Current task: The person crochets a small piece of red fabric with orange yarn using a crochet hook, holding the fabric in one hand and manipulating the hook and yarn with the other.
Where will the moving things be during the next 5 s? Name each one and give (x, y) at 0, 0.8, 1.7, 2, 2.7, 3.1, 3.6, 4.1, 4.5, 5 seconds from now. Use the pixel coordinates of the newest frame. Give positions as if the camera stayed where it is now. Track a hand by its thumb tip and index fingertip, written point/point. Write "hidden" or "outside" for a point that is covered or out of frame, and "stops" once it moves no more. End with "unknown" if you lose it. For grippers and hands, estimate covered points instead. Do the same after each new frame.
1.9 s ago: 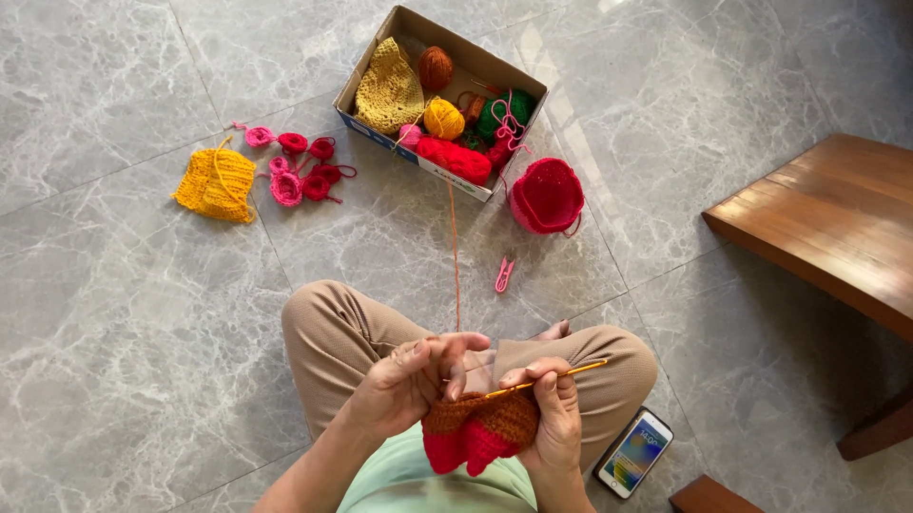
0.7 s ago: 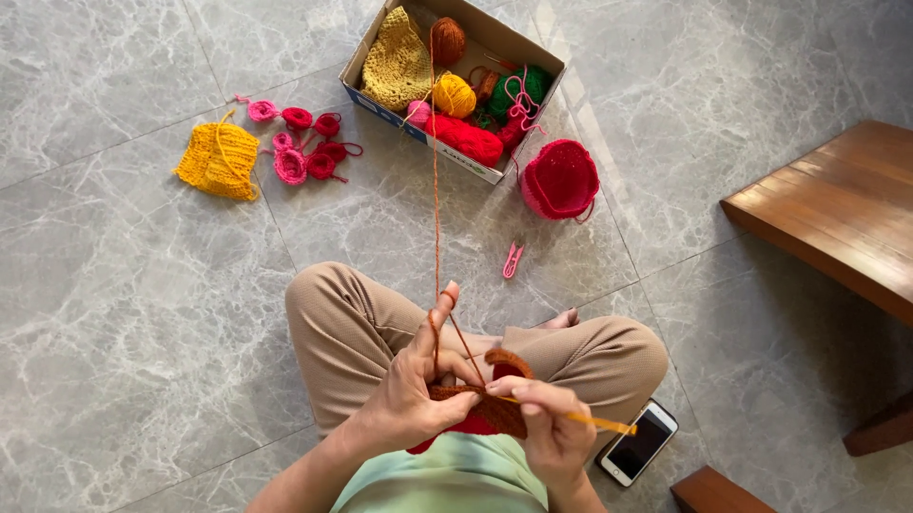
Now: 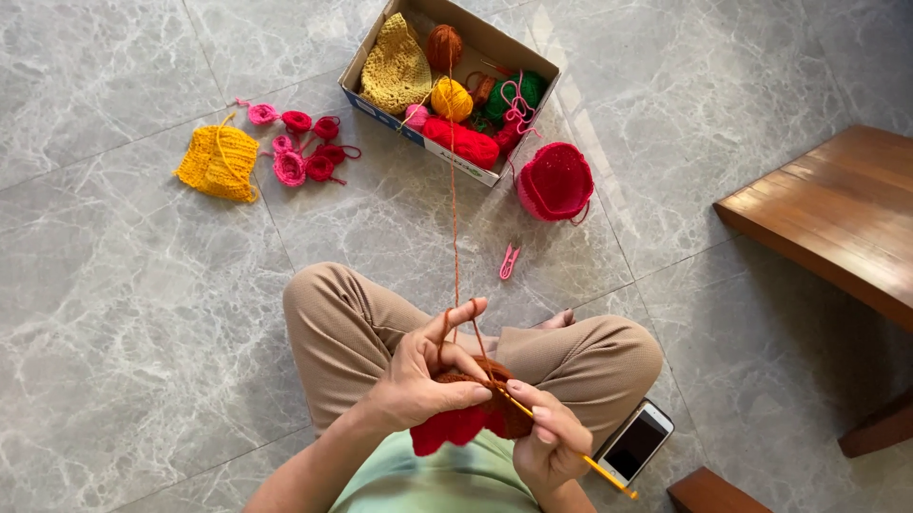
red and orange crochet piece: (471, 410) (477, 406) (481, 415) (479, 386) (459, 422) (459, 425) (491, 400) (500, 415) (488, 395) (470, 426)
gold crochet hook: (565, 442) (551, 414) (570, 396) (525, 406) (546, 410) (579, 407) (552, 387) (551, 388) (549, 406) (547, 376)
left hand: (480, 396)/(482, 304) (499, 386)/(470, 304) (483, 386)/(487, 321) (494, 397)/(490, 319) (478, 397)/(499, 332) (463, 405)/(495, 357) (505, 399)/(507, 326) (407, 368)/(429, 382) (490, 389)/(442, 286) (476, 408)/(482, 305)
right hand: (541, 435)/(545, 417) (524, 402)/(522, 390) (569, 402)/(549, 389) (508, 395)/(510, 390) (533, 414)/(526, 393) (574, 412)/(553, 401) (536, 383)/(532, 368) (553, 390)/(537, 390) (525, 394)/(519, 381) (554, 377)/(536, 374)

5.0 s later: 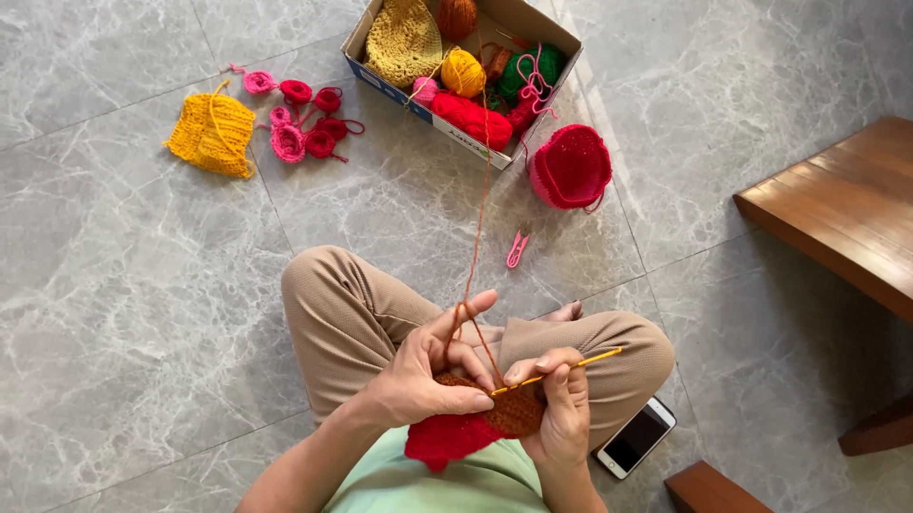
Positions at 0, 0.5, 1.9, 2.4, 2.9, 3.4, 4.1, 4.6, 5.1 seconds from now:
red and orange crochet piece: (475, 420) (482, 401) (499, 411) (498, 399) (485, 389) (493, 378) (471, 401) (485, 407) (483, 406)
gold crochet hook: (556, 372) (577, 395) (582, 395) (543, 400) (579, 420) (535, 409) (582, 411) (586, 424) (581, 441)
left hand: (483, 403)/(493, 296) (472, 393)/(487, 297) (489, 387)/(509, 328) (506, 378)/(491, 308) (486, 383)/(499, 324) (511, 401)/(505, 316) (469, 414)/(512, 358) (494, 410)/(515, 327) (485, 405)/(508, 340)
right hand: (563, 374)/(544, 369) (551, 389)/(540, 383) (582, 398)/(563, 389) (530, 395)/(523, 378) (573, 426)/(562, 405) (520, 389)/(521, 387) (593, 421)/(568, 403) (590, 437)/(568, 414) (580, 453)/(564, 426)

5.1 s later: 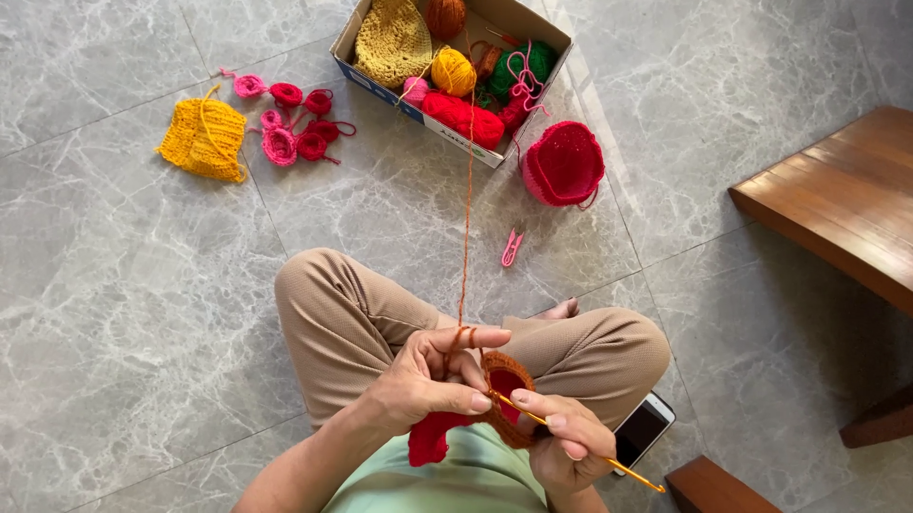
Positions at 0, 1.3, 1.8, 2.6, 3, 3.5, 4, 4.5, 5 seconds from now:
red and orange crochet piece: (478, 408) (504, 375) (479, 404) (502, 368) (479, 422) (487, 413) (477, 383) (459, 336) (445, 342)
gold crochet hook: (576, 440) (542, 426) (556, 376) (519, 418) (582, 427) (537, 405) (566, 392) (505, 329) (540, 332)
left hand: (480, 406)/(502, 340) (493, 399)/(504, 329) (468, 408)/(487, 375) (496, 394)/(499, 317) (478, 395)/(475, 387) (502, 391)/(477, 287) (470, 362)/(479, 272) (474, 334)/(462, 259) (439, 333)/(462, 257)
right hand: (575, 453)/(559, 426) (529, 418)/(534, 405) (571, 376)/(548, 377) (500, 400)/(509, 396) (586, 438)/(570, 414) (521, 396)/(517, 385) (558, 401)/(550, 376) (487, 326)/(479, 314) (534, 337)/(525, 325)

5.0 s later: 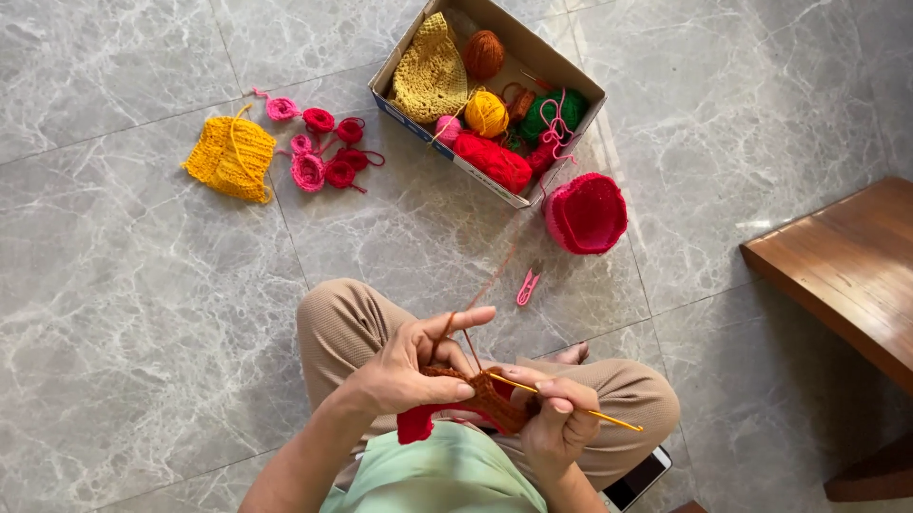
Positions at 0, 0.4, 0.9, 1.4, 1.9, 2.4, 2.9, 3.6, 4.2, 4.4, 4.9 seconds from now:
red and orange crochet piece: (468, 402) (480, 420) (464, 449) (494, 411) (487, 396) (489, 434) (490, 425) (501, 385) (499, 423) (502, 434) (491, 419)
gold crochet hook: (565, 400) (581, 413) (569, 411) (550, 406) (546, 431) (558, 393) (577, 407) (534, 435) (577, 461) (589, 446) (539, 424)
left hand: (463, 392)/(488, 314) (481, 422)/(506, 334) (474, 426)/(515, 365) (506, 406)/(500, 325) (488, 409)/(498, 339) (485, 422)/(507, 363) (488, 418)/(507, 366) (496, 397)/(504, 343) (491, 408)/(507, 367) (491, 407)/(511, 360) (511, 418)/(506, 343)
right hand: (559, 406)/(549, 390) (587, 419)/(570, 410) (589, 413)/(568, 411) (547, 408)/(529, 395) (533, 409)/(534, 402) (582, 392)/(555, 392) (584, 406)/(565, 407) (515, 411)/(520, 405) (572, 471)/(567, 446) (602, 458)/(582, 435) (517, 407)/(517, 393)

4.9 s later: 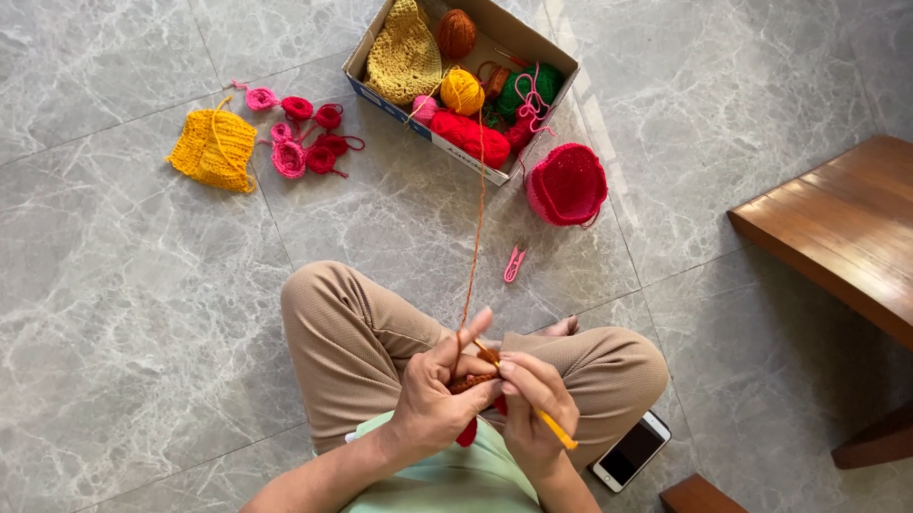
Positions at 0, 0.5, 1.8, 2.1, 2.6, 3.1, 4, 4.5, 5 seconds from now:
red and orange crochet piece: (478, 392) (485, 395) (482, 423) (487, 367) (483, 384) (475, 413) (482, 381) (488, 404) (494, 404)
gold crochet hook: (525, 395) (565, 418) (563, 398) (548, 388) (539, 402) (560, 382) (520, 401) (577, 415) (583, 434)
left hand: (497, 390)/(491, 317) (472, 376)/(481, 309) (476, 392)/(499, 329) (507, 386)/(501, 311) (487, 398)/(489, 312) (476, 399)/(493, 337) (493, 394)/(495, 319) (480, 384)/(496, 340) (491, 393)/(500, 338)
right hand: (504, 379)/(502, 365) (561, 423)/(554, 407) (579, 406)/(556, 395) (534, 386)/(525, 369) (523, 390)/(526, 380) (580, 385)/(555, 379) (504, 391)/(508, 388) (586, 428)/(569, 407) (588, 450)/(578, 424)

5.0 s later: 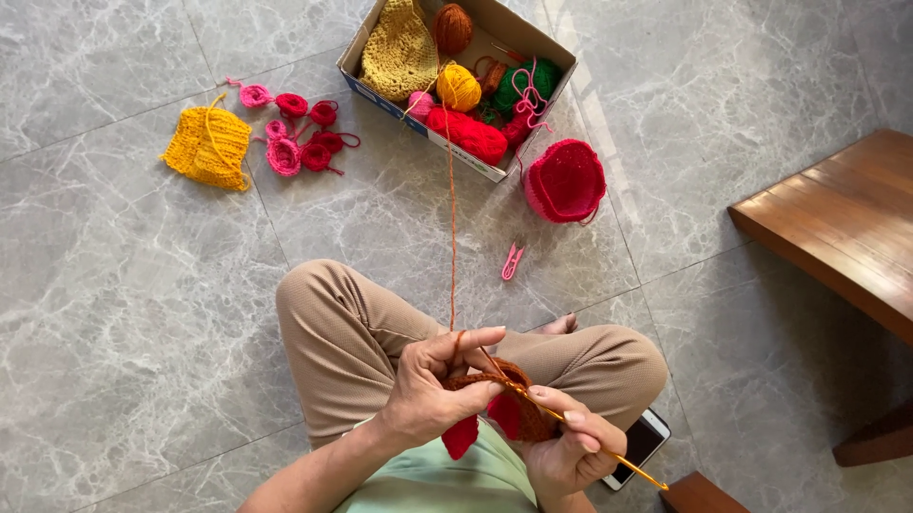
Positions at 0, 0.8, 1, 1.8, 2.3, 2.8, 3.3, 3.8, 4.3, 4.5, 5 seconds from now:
red and orange crochet piece: (494, 403) (490, 405) (501, 383) (487, 410) (476, 408) (484, 406) (480, 408) (491, 399) (479, 394) (496, 390) (487, 403)
gold crochet hook: (583, 433) (552, 409) (536, 410) (569, 416) (579, 422) (585, 432) (581, 441) (547, 391) (544, 416) (563, 413) (572, 386)
left hand: (491, 393)/(500, 337) (516, 411)/(520, 333) (513, 397)/(509, 320) (499, 393)/(498, 309) (481, 397)/(498, 310) (494, 408)/(507, 320) (482, 407)/(503, 333) (499, 387)/(501, 317) (481, 402)/(492, 325) (492, 402)/(504, 331) (484, 401)/(497, 347)
right hand: (589, 450)/(578, 423) (539, 403)/(540, 390) (528, 399)/(531, 393) (576, 429)/(560, 406) (579, 434)/(568, 408) (589, 444)/(571, 420) (587, 456)/(575, 429) (542, 392)/(529, 381) (527, 396)/(531, 387) (565, 423)/(557, 402) (588, 390)/(565, 384)

